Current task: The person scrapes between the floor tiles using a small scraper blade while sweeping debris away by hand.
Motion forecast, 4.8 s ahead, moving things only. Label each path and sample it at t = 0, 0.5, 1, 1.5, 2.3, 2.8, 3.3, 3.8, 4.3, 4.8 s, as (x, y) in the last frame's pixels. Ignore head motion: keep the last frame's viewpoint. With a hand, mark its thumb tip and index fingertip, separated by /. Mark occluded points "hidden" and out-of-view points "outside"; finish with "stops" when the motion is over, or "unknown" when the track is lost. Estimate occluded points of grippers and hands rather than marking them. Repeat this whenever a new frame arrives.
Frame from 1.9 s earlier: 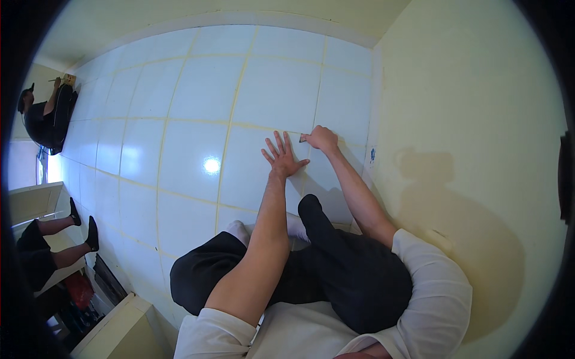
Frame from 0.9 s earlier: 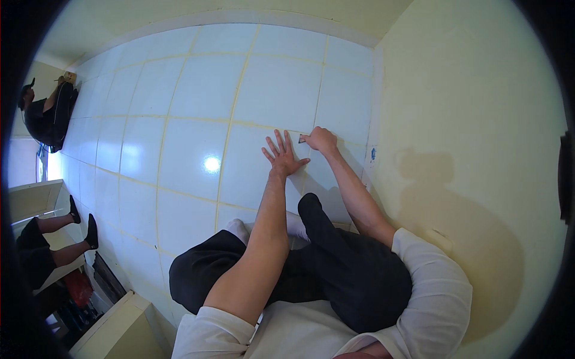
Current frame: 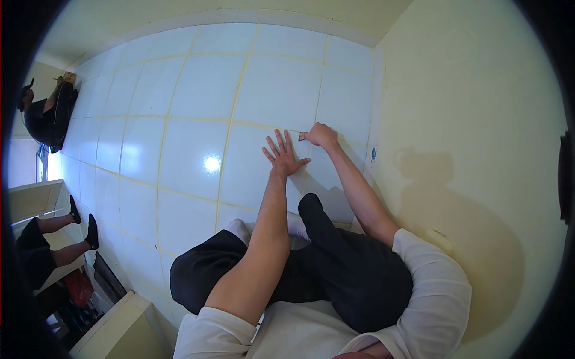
small metal scraper: (303, 136) (304, 137) (305, 137) (304, 136) (300, 136) (303, 134) (301, 134) (319, 125) stops
right hand: (300, 136)/(314, 136) (301, 135)/(315, 135) (303, 136)/(316, 138) (303, 136)/(315, 136) (299, 135)/(311, 135) (302, 135)/(315, 133) (298, 135)/(312, 133) (319, 123)/(325, 137) stops

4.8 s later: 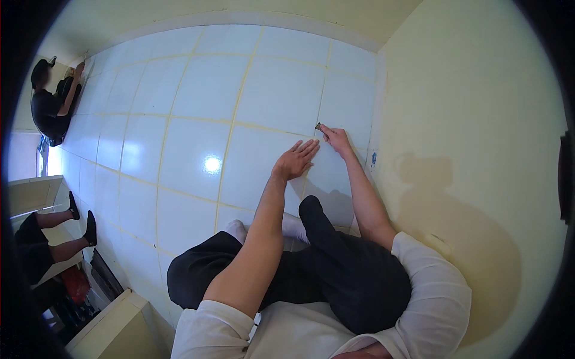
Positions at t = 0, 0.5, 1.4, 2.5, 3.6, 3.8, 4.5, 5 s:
left hand: (309, 157)/(310, 137) (304, 152)/(298, 132) (302, 150)/(296, 132) (315, 165)/(319, 142) (310, 150)/(307, 130) (306, 159)/(313, 140) (308, 158)/(310, 140) (312, 157)/(281, 128)
right hand: (320, 125)/(325, 141) (319, 125)/(324, 140) (318, 123)/(324, 140) (317, 124)/(322, 139) (324, 123)/(327, 140) (322, 122)/(326, 139) (321, 124)/(324, 139) (313, 134)/(321, 137)

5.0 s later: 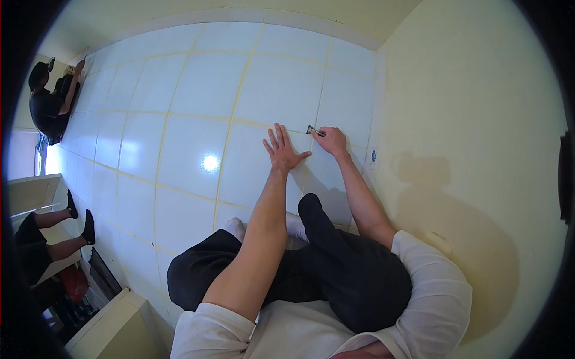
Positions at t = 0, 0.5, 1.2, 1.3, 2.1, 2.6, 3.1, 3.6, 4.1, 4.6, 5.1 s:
small metal scraper: (312, 130) (307, 131) (305, 129) (305, 129) (303, 131) (323, 120) (320, 120) (311, 125) (307, 131) stops
right hand: (312, 133)/(320, 135) (308, 134)/(315, 134) (306, 133)/(315, 135) (306, 133)/(314, 135) (304, 135)/(312, 136) (323, 122)/(325, 134) (321, 122)/(322, 135) (312, 129)/(319, 134) (308, 135)/(315, 137) (308, 135)/(314, 137) (304, 133)/(311, 137)

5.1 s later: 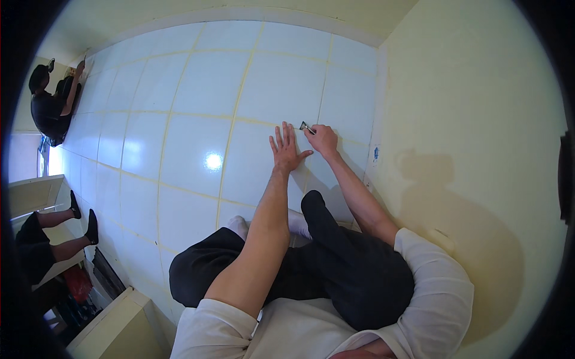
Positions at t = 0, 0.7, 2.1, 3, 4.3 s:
right hand: (305, 130)/(312, 134) (303, 129)/(312, 133) (311, 128)/(318, 134) (304, 130)/(314, 135) (311, 138)/(322, 144)

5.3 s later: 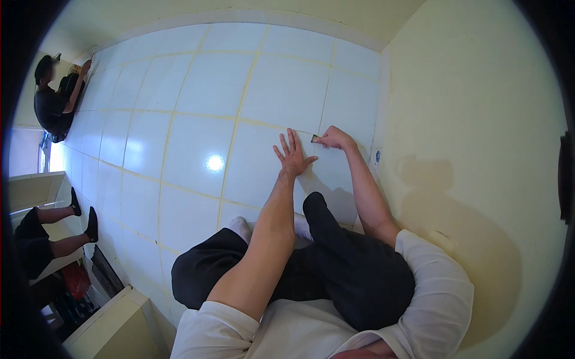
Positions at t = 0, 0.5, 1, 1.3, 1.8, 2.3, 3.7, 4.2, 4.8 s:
right hand: (312, 142)/(324, 147) (315, 140)/(328, 147) (322, 135)/(330, 136) (319, 135)/(328, 139) (322, 141)/(331, 150) (319, 143)/(330, 152) (317, 141)/(329, 149) stops

